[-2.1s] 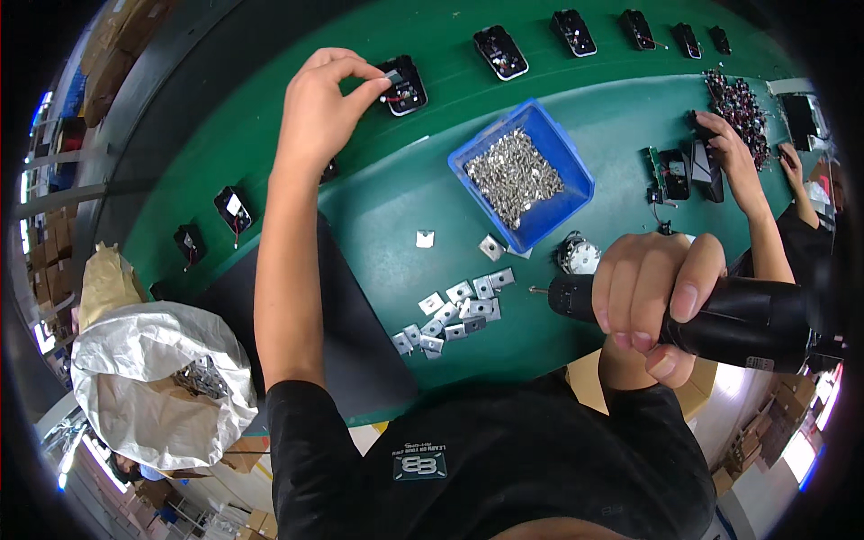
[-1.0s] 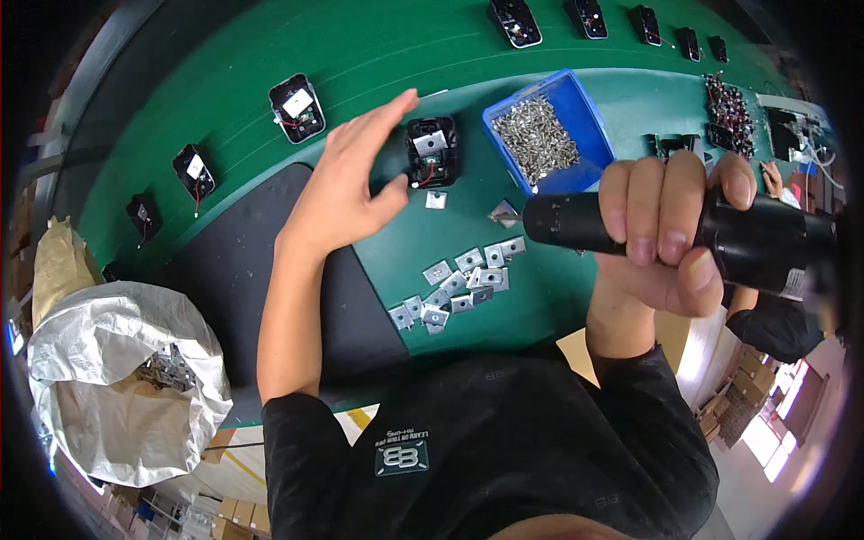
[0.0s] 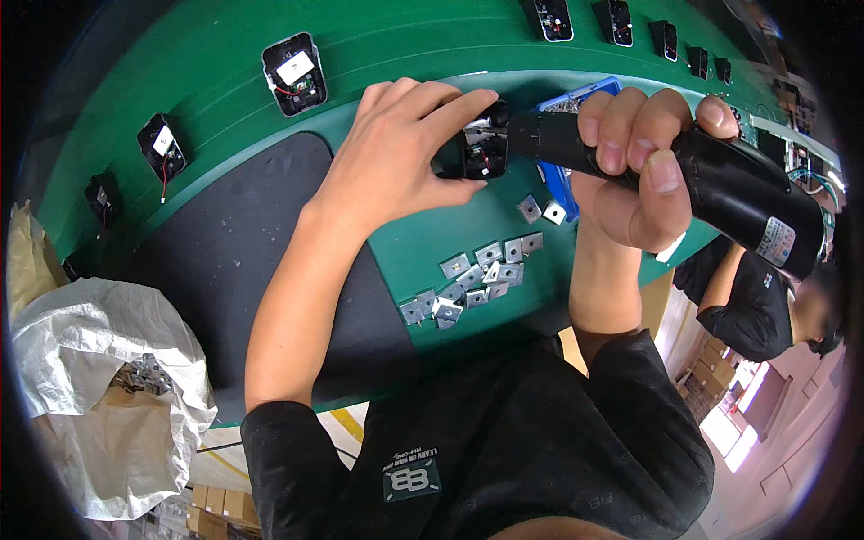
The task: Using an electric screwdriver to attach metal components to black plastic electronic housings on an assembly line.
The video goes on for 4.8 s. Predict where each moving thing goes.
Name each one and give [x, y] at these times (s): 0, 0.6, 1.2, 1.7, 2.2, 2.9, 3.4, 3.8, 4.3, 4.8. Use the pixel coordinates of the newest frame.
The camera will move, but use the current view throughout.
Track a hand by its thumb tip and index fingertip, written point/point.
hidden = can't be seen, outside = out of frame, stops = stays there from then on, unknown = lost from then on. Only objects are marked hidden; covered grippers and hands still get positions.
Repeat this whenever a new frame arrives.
black electric screwdriver: [668, 165] [660, 172] [753, 224] [744, 248] [690, 176] [707, 164] [726, 200] [743, 224] [737, 220] [744, 222]
black plastic housing: [483, 140] [483, 142] [512, 140] [497, 25] [582, 55] stops
square metal plate: [478, 130] [481, 130] [507, 131] [496, 17] [552, 36] stops
left hand: [461, 183]/[491, 99] [463, 183]/[493, 101] [465, 167]/[477, 83] [436, 82]/outside [519, 243]/[539, 219] [498, 258]/[518, 233] [500, 260]/[504, 240] [516, 247]/[518, 229] [515, 259]/[520, 240] [527, 233]/[535, 218]
right hand: [659, 166]/[719, 95] [612, 164]/[687, 128] [713, 210]/[756, 156] [724, 244]/[743, 201] [640, 164]/[673, 133] [671, 172]/[695, 136] [690, 199]/[722, 163] [712, 198]/[740, 163] [702, 190]/[738, 163] [711, 195]/[744, 164]

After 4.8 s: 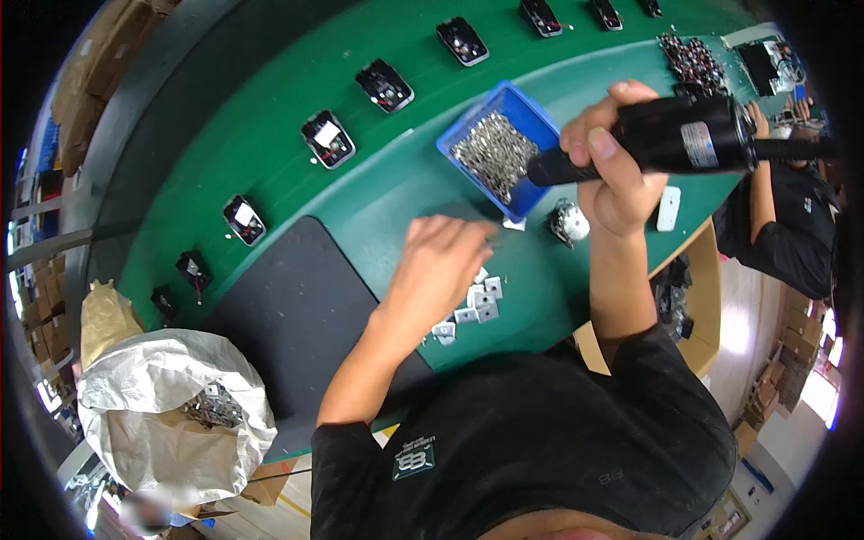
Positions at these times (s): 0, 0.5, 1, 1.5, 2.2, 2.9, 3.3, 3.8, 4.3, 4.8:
black electric screwdriver: [648, 139] [649, 144] [652, 138] [668, 145] [649, 223] [649, 264] [647, 265] [626, 221] [554, 115] [540, 119]
black plastic housing: [385, 85] [385, 85] [377, 92] [425, 181] [424, 181] [424, 181] [424, 181] [424, 181] [445, 173] [455, 178]
square metal plate: hidden [376, 86] [362, 95] [416, 175] [422, 175] [422, 175] [422, 175] [422, 175] [438, 169] [451, 173]
small silver screw: hidden hidden hidden hidden [512, 239] [511, 265] [522, 272] [491, 233] [421, 167] hidden
left hand: [483, 252]/[482, 237] [369, 94]/[359, 89] [360, 97]/[345, 82] [412, 178]/[404, 157] [517, 258]/[507, 224] [529, 274]/[524, 248] [532, 282]/[527, 260] [453, 240]/[411, 158] [452, 204]/[430, 142] [461, 205]/[440, 145]
right hand: [586, 138]/[615, 82] [579, 153]/[604, 95] [573, 151]/[595, 96] [609, 149]/[626, 79] [713, 268]/[722, 161] [723, 331]/[753, 234] [699, 338]/[729, 259] [671, 270]/[696, 186] [550, 115]/[553, 39] [514, 124]/[529, 52]

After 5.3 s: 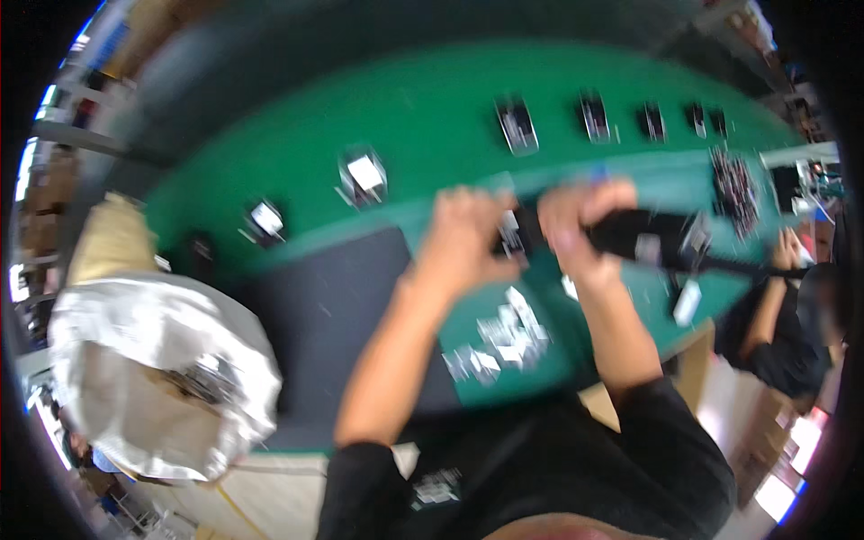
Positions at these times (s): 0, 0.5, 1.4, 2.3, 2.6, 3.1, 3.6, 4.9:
black electric screwdriver: [618, 232] [649, 230] [707, 280] [707, 285] [709, 277] [702, 275] [717, 283] [718, 296]
black plastic housing: [510, 236] [495, 208] [439, 167] stops
square metal plate: [509, 224] [495, 203] [439, 162] stops
left hand: [514, 263]/[513, 200] [503, 234]/[490, 173] unknown
right hand: [556, 231]/[590, 207] [645, 270]/[667, 217] [724, 349]/[744, 288] [725, 356]/[744, 297] [726, 345]/[745, 286] [724, 343]/[739, 283] [715, 332]/[744, 278] [714, 318]/[742, 270]

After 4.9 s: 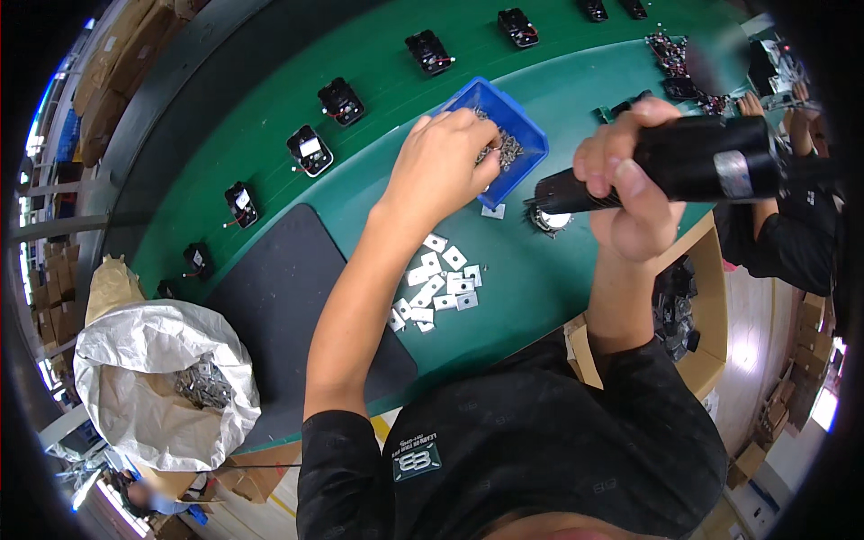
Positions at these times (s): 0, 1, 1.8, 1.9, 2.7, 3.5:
black electric screwdriver: [661, 165] [510, 211] [512, 178] [500, 189] [424, 215] outside
left hand: [495, 154]/[492, 141] [339, 330]/[336, 332] [343, 369]/[339, 370] [343, 368]/[339, 368] [323, 360]/[326, 362] outside
right hand: [619, 169]/[638, 98] [501, 294]/[483, 215] [490, 221]/[481, 160] [488, 223]/[477, 167] [453, 277]/[443, 221] unknown

